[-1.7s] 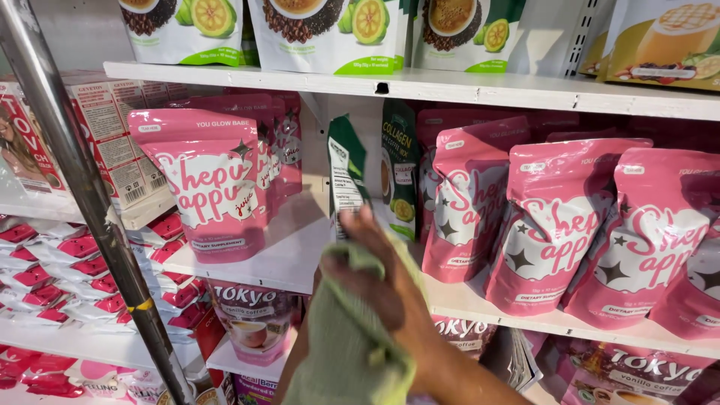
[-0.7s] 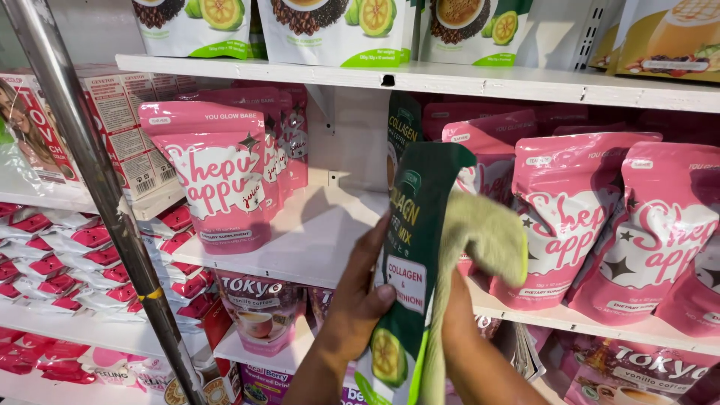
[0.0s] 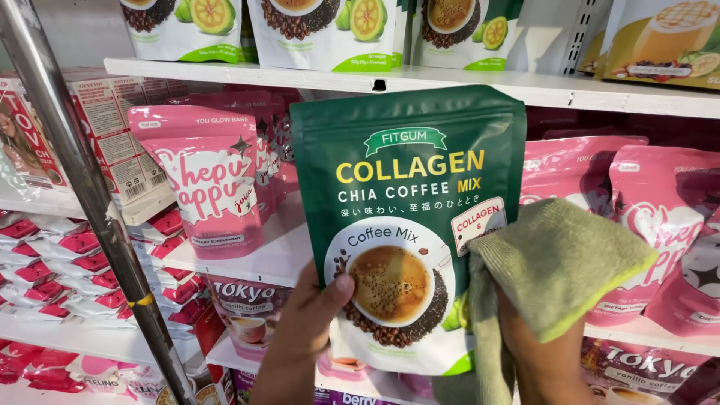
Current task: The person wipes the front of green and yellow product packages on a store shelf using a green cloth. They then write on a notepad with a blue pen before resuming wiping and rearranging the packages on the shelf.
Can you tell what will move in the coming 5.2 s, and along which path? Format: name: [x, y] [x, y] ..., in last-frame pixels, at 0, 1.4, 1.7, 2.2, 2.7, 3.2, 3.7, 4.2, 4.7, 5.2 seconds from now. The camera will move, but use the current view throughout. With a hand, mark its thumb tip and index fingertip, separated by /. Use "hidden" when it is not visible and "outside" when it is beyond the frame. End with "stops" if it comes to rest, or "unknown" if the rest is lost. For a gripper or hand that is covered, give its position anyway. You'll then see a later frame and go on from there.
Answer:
green collagen coffee pouch: [405, 231] [630, 42] outside outside outside outside [480, 52] stops
green collagen coffee pouch: [447, 146] [447, 146] [447, 146] [447, 146] [447, 146] [447, 146] [447, 146] [447, 146] [423, 159] [397, 191]
green cleaning cloth: [546, 276] [712, 170] [693, 97] [590, 108] [592, 101] [595, 104] [663, 96] [700, 179] [580, 248] [466, 279]
left hand: [345, 279]/[355, 248] [513, 43]/outside [556, 37]/outside [503, 30]/outside [488, 54]/outside [473, 56]/outside [503, 13]/outside [416, 149]/[412, 135] [423, 190]/[394, 158] [367, 224]/[369, 203]
right hand: [499, 266]/[506, 240] [621, 134]/outside [692, 91]/outside [591, 38]/outside [574, 39]/[583, 16] [579, 40]/[591, 19] [707, 9]/outside outside [565, 254]/[553, 214] [447, 272]/[443, 244]

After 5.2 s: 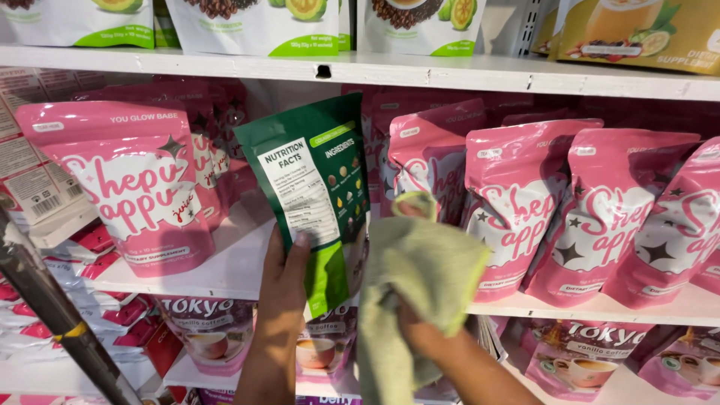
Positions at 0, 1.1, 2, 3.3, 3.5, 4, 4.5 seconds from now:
green collagen coffee pouch: [315, 202] [249, 261] [467, 248] outside outside outside outside
green cleaning cloth: [416, 287] [334, 222] [584, 259] [682, 314] [621, 291] outside [556, 115]
left hand: [302, 234]/[305, 208] [259, 303]/[267, 267] [430, 351]/[417, 276] [620, 247]/[613, 198] [713, 298]/[668, 213] outside outside
right hand: [396, 281]/[390, 250] [309, 191]/[307, 161] [501, 257]/[534, 207] [689, 291]/outside [627, 299]/outside outside [621, 22]/outside

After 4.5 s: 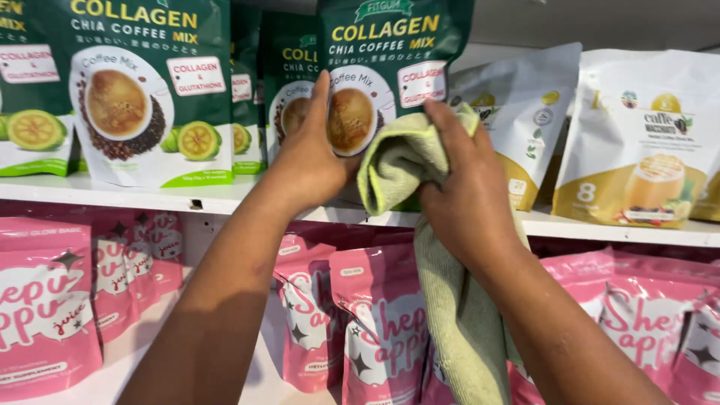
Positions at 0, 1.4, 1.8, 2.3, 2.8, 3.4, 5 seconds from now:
green collagen coffee pouch: [388, 84] [309, 86] stops
green cleaning cloth: [444, 231] [409, 232] [316, 306] [212, 358] [171, 360] [204, 362] [204, 362]
left hand: [366, 150]/[319, 62] [321, 152]/[312, 109] [221, 317]/[244, 289] [187, 316]/[187, 307] [227, 384]/[229, 376] outside unknown
right hand: [434, 183]/[432, 103] [453, 82]/[445, 81] [347, 307]/[375, 258] outside outside outside outside

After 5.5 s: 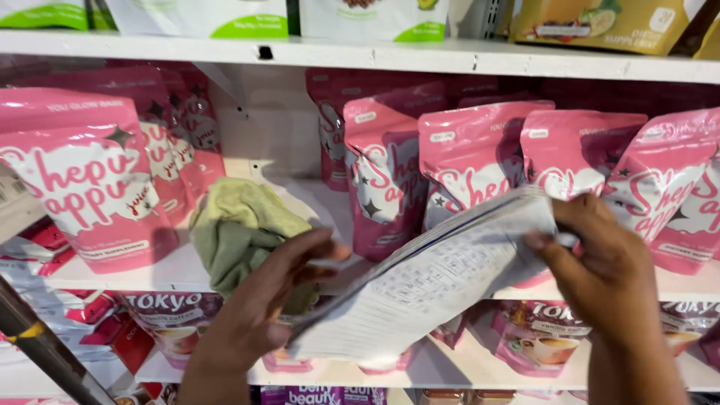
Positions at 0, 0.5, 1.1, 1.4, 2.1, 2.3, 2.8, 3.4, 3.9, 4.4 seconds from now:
spiral notepad: [428, 276] [499, 213] outside outside outside outside outside outside outside outside
blue pen: [523, 280] outside outside outside outside outside outside outside outside outside
left hand: [300, 329]/[327, 243] [404, 135]/[428, 125] outside outside [421, 17]/outside [423, 17]/outside [431, 36]/outside [432, 40]/outside [427, 34]/outside [432, 33]/outside
right hand: [531, 243]/[531, 213] [714, 7]/outside outside outside outside outside/[505, 6] outside/[494, 22] outside/[507, 13] outside outside

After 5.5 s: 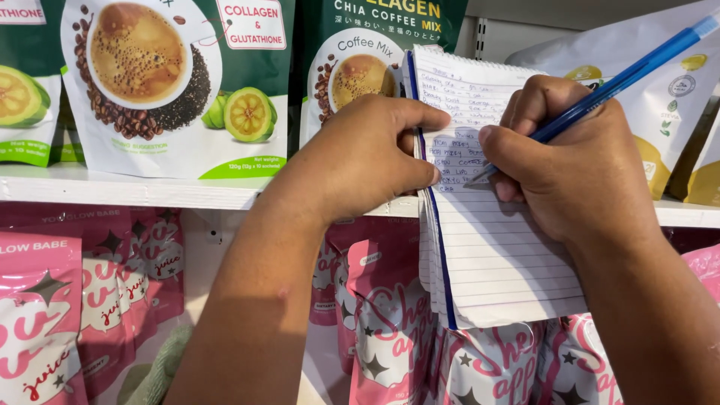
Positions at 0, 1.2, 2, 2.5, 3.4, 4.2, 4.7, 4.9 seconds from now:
spiral notepad: [501, 191] [500, 189] [495, 187] [494, 183] [496, 181] [495, 179] [492, 179] [489, 178]
blue pen: [602, 93] [608, 89] [593, 88] [587, 86] [609, 95] [612, 94] [610, 94] [605, 91]
left hand: [431, 182]/[445, 126] [430, 177]/[448, 143] [428, 173]/[445, 140] [425, 174]/[444, 140] [424, 173]/[441, 141] stops
right hand: [480, 132]/[523, 148] [485, 131]/[526, 146] [483, 130]/[520, 145] [487, 128]/[522, 141] [502, 124]/[544, 136] [501, 123]/[544, 143] [507, 129]/[538, 145] [508, 129]/[537, 145]

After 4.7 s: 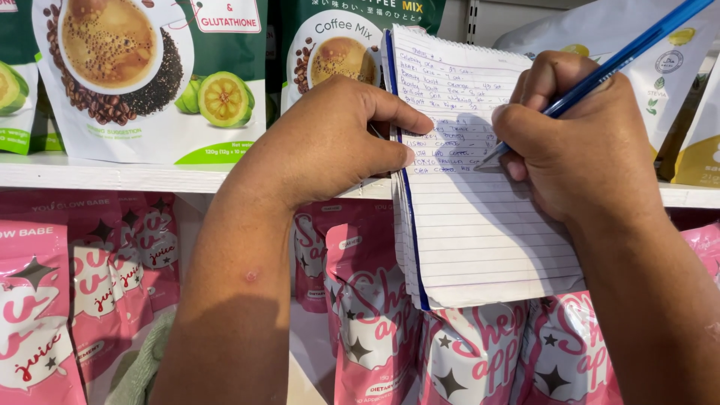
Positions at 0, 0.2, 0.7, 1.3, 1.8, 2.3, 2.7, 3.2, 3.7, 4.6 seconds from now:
spiral notepad: [479, 169] [476, 168] [477, 169] [484, 168] [486, 169] [485, 169] [483, 167] [482, 166] [482, 153] [144, 403]
blue pen: [596, 79] [592, 76] [605, 84] [622, 88] [624, 89] [624, 82] [625, 81] [625, 80] [626, 107] [256, 367]
left hand: [407, 161]/[426, 128] [406, 162]/[425, 129] [403, 162]/[424, 131] [405, 159]/[423, 130] [407, 161]/[426, 130] [405, 160]/[425, 129] [403, 159]/[422, 129] [403, 159]/[421, 128] [408, 149]/[415, 119] [96, 366]/[122, 321]
right hand: [494, 118]/[524, 133] [495, 117]/[524, 133] [498, 122]/[537, 135] [520, 109]/[567, 119] [516, 115]/[557, 133] [518, 117]/[553, 130] [521, 120]/[553, 132] [528, 115]/[561, 125] [628, 66]/[591, 100] outside/[265, 365]

